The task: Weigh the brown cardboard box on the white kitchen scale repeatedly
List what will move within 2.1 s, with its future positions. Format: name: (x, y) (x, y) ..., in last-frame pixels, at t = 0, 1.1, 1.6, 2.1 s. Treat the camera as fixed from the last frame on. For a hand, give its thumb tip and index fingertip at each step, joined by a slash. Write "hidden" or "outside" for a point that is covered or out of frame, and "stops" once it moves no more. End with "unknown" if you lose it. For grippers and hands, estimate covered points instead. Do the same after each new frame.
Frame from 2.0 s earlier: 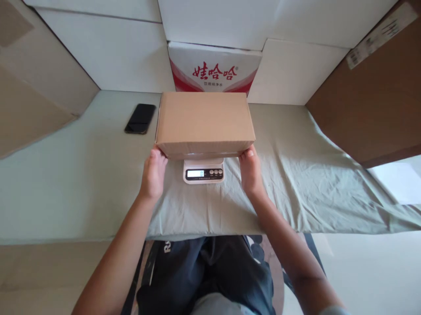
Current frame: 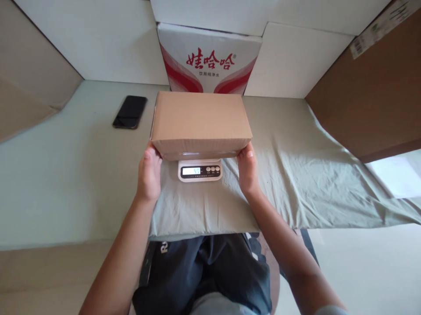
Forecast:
brown cardboard box: (201, 125) (202, 125) (201, 125) (199, 77)
left hand: (143, 150)/(165, 133) (134, 155)/(155, 127) (139, 156)/(164, 132) (130, 91)/(162, 79)
right hand: (248, 150)/(238, 132) (251, 150)/(239, 131) (247, 154)/(235, 133) (247, 96)/(234, 85)

